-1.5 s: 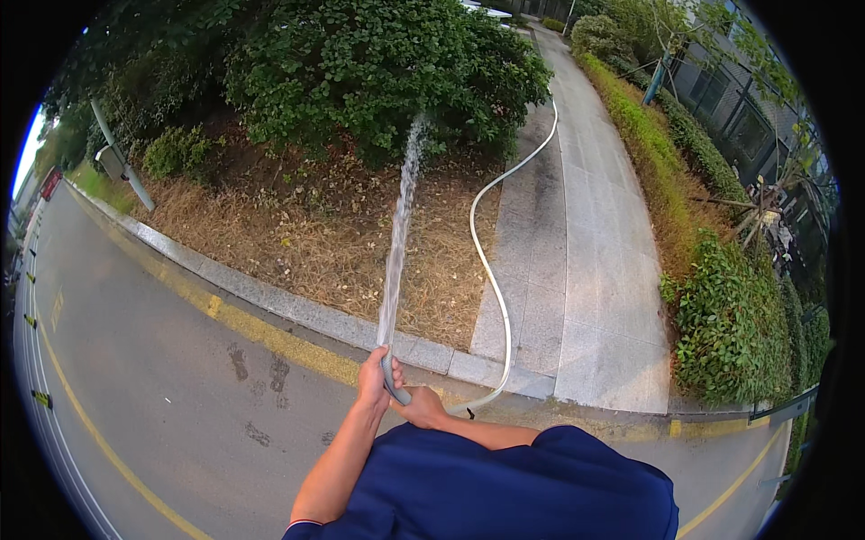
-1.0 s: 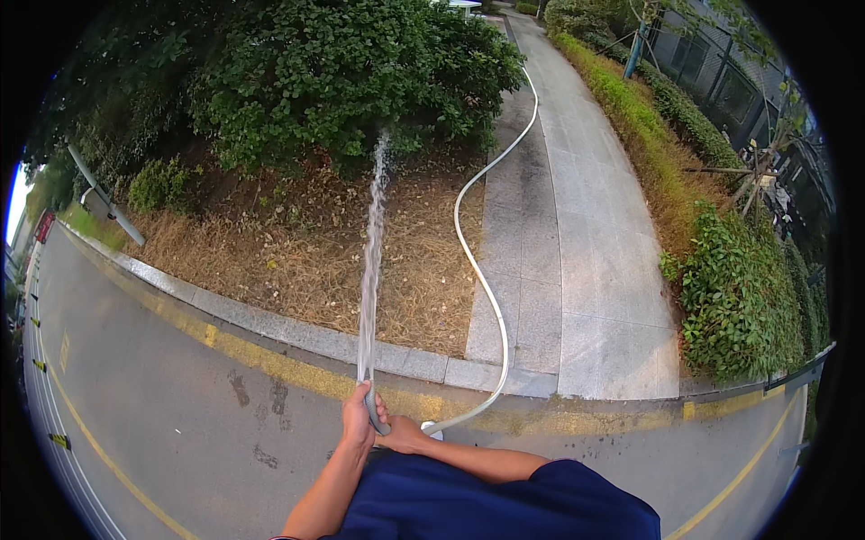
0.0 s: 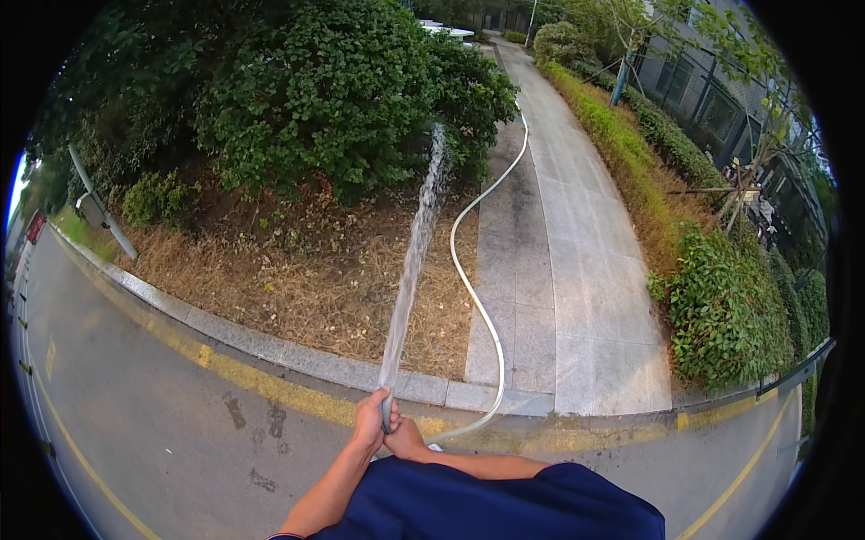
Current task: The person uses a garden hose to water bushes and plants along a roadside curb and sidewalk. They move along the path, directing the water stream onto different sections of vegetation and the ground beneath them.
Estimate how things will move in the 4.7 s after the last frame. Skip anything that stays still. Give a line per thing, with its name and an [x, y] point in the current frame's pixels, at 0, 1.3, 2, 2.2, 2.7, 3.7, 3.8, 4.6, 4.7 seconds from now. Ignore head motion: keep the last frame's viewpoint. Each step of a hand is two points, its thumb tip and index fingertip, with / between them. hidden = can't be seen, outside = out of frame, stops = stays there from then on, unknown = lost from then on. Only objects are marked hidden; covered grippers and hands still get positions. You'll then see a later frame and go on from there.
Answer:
pale green-white garden hose: [496, 343] [482, 325] [470, 315] [474, 319] [485, 325] [519, 344] [518, 347] [506, 344] [503, 344]
left hand: [386, 390]/[392, 406] [346, 397]/[363, 410] [364, 389]/[378, 403] [367, 388]/[380, 401] [377, 387]/[387, 399] [373, 390]/[383, 405] [382, 385]/[391, 403] stops

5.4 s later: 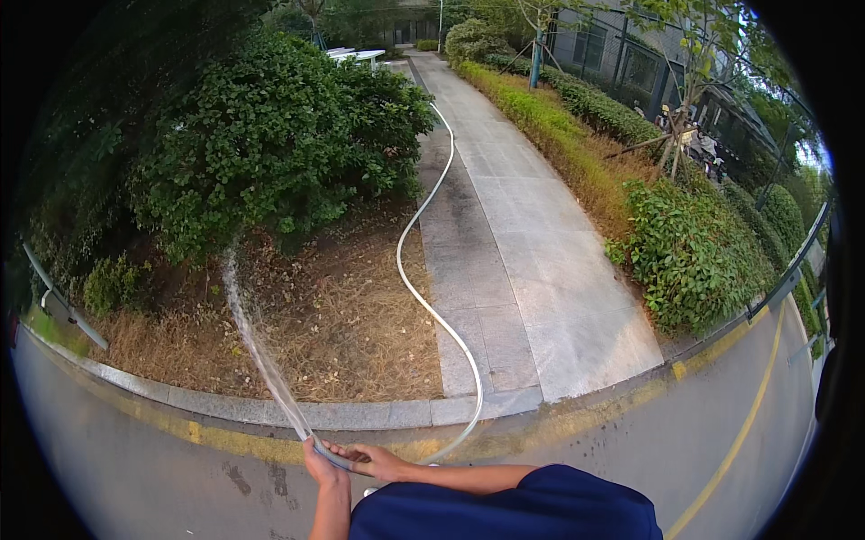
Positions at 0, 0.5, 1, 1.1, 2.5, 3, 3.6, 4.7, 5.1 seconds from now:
pale green-white garden hose: [466, 352] [489, 360] [492, 364] [491, 366] [604, 497] [648, 488] [726, 460] [772, 459] hidden
left hand: [306, 438]/[321, 445] [337, 419]/[354, 421] [395, 451]/[401, 443] [394, 451]/[403, 449] outside outside [715, 522]/[704, 521] [758, 501]/[753, 500] unknown
right hand: [347, 467]/[343, 454] [344, 425]/[344, 438] [360, 420]/[361, 443] [360, 420]/[361, 443] [651, 536]/[642, 537] [688, 522]/[681, 526] [737, 497]/[731, 502] unknown

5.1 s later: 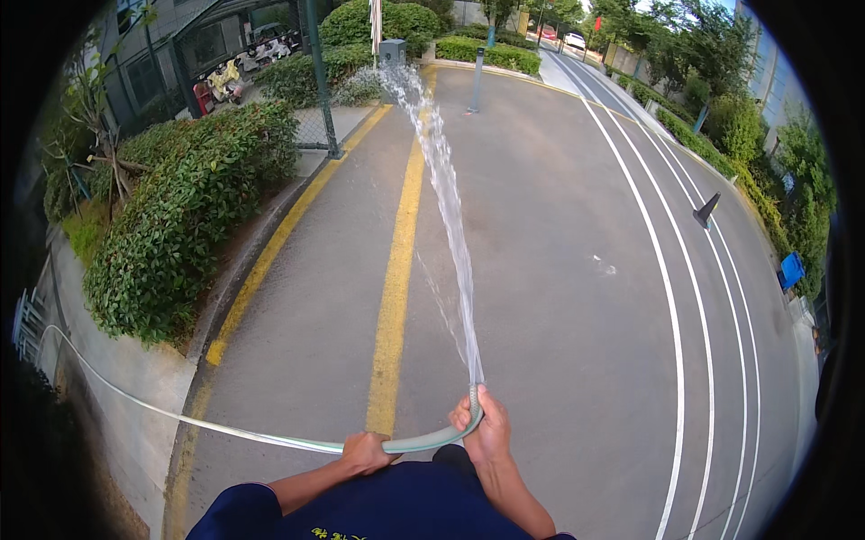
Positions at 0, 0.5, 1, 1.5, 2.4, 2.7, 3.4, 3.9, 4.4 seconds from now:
pale green-white garden hose: [291, 441] [494, 298] [560, 183] [562, 157] [572, 100] [577, 88] [570, 76] [580, 78] [582, 75]
left hand: [402, 452]/[388, 453] [588, 313]/[572, 319] [629, 194]/[619, 202] [595, 163]/[590, 168] [583, 120]/[579, 124] [583, 108]/[579, 111] [574, 93]/[571, 96] [578, 87]/[574, 89] [581, 82]/[578, 84]
right hand: [486, 387]/[469, 405] [677, 230]/[670, 239] [673, 138]/[668, 140] [617, 118]/[616, 121] [590, 94]/[591, 95] [586, 83]/[588, 84] [578, 74]/[579, 74] [581, 69]/[581, 69] [585, 69]/[585, 69]

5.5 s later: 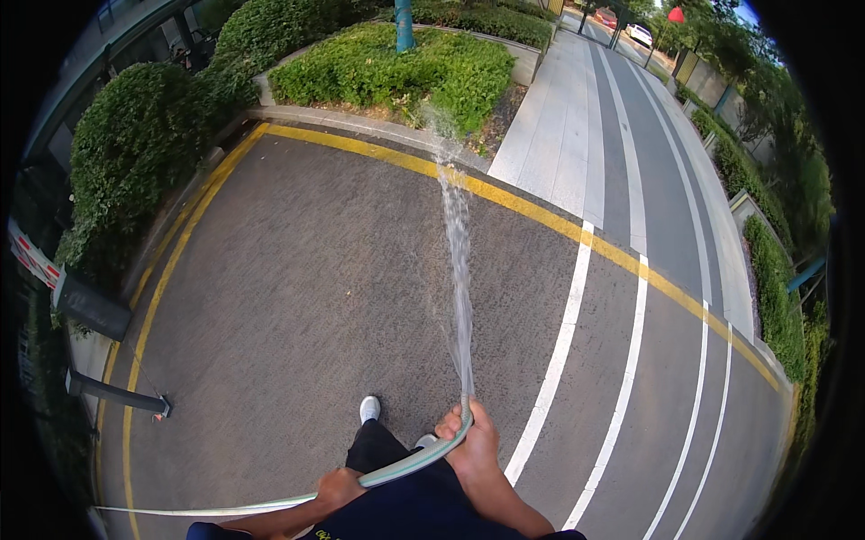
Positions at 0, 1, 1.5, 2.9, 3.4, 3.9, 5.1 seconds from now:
pale green-white garden hose: [378, 477] [291, 293] [273, 288] [164, 279] [189, 239] [190, 203] [93, 251]
left hand: [376, 489]/[365, 483] [291, 325]/[287, 329] [277, 312]/[275, 314] [223, 235]/[236, 239] [235, 196]/[239, 215] [229, 170]/[232, 186] [194, 178]/[198, 195]
right hand: [474, 397]/[461, 410] [337, 213]/[329, 221] [333, 225]/[323, 231] [235, 222]/[229, 230] [241, 199]/[235, 205] [232, 172]/[226, 177] [202, 184]/[205, 187]

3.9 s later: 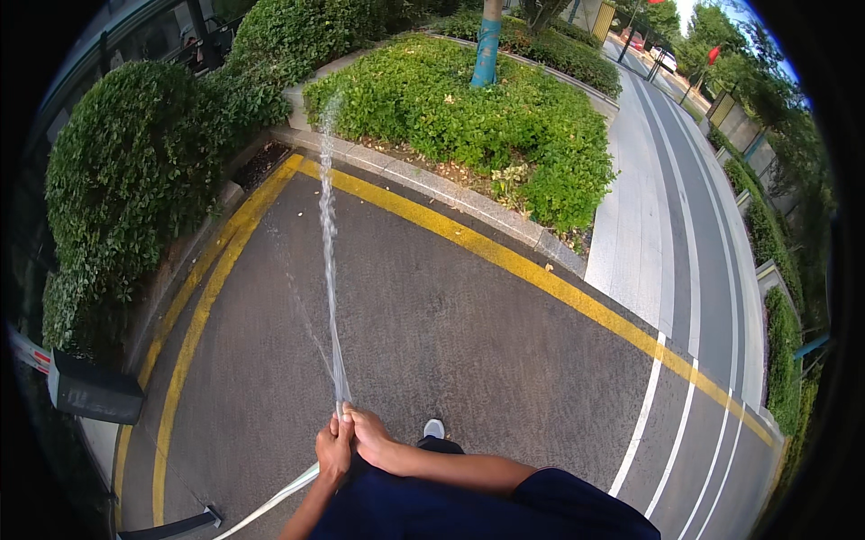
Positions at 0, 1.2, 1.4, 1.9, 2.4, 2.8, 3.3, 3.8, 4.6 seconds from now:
pale green-white garden hose: [297, 485] outside outside [274, 485] [250, 513] [236, 492] [242, 517] [247, 489] [254, 467]
left hand: [348, 415]/[348, 423] [281, 439]/[298, 458] [280, 451]/[293, 468] [266, 457]/[275, 474] [229, 455]/[239, 472] [214, 462]/[226, 476] [228, 463]/[236, 477] [239, 461]/[245, 475] [241, 452]/[247, 466]
right hand: [345, 404]/[338, 416] [302, 446]/[302, 439] [290, 489]/[288, 472] [268, 494]/[274, 495] [245, 488]/[250, 490] [238, 495]/[244, 499] [243, 499]/[246, 497] [249, 494]/[255, 489] [251, 476]/[255, 472]

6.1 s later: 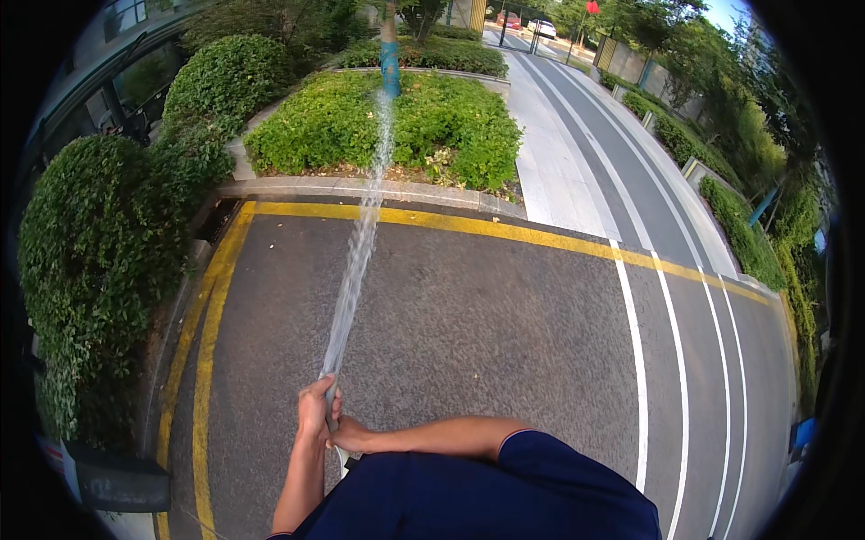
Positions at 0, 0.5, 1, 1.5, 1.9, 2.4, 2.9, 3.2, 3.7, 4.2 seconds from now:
pale green-white garden hose: [333, 424] [338, 409] [337, 412] [335, 418] [341, 416] stops
left hand: [329, 376]/[336, 392] [346, 368]/[348, 387] [343, 368]/[347, 386] [334, 372]/[341, 388] [341, 367]/[348, 384] [348, 366]/[353, 384] [350, 364]/[354, 381] [341, 367]/[351, 382] stops
right hand: [329, 443]/[331, 441] [328, 431]/[331, 426] [328, 432]/[333, 432] [332, 438]/[333, 437] [335, 433]/[337, 432] [338, 432]/[340, 433] [333, 425]/[341, 432] [336, 429]/[340, 431] stops

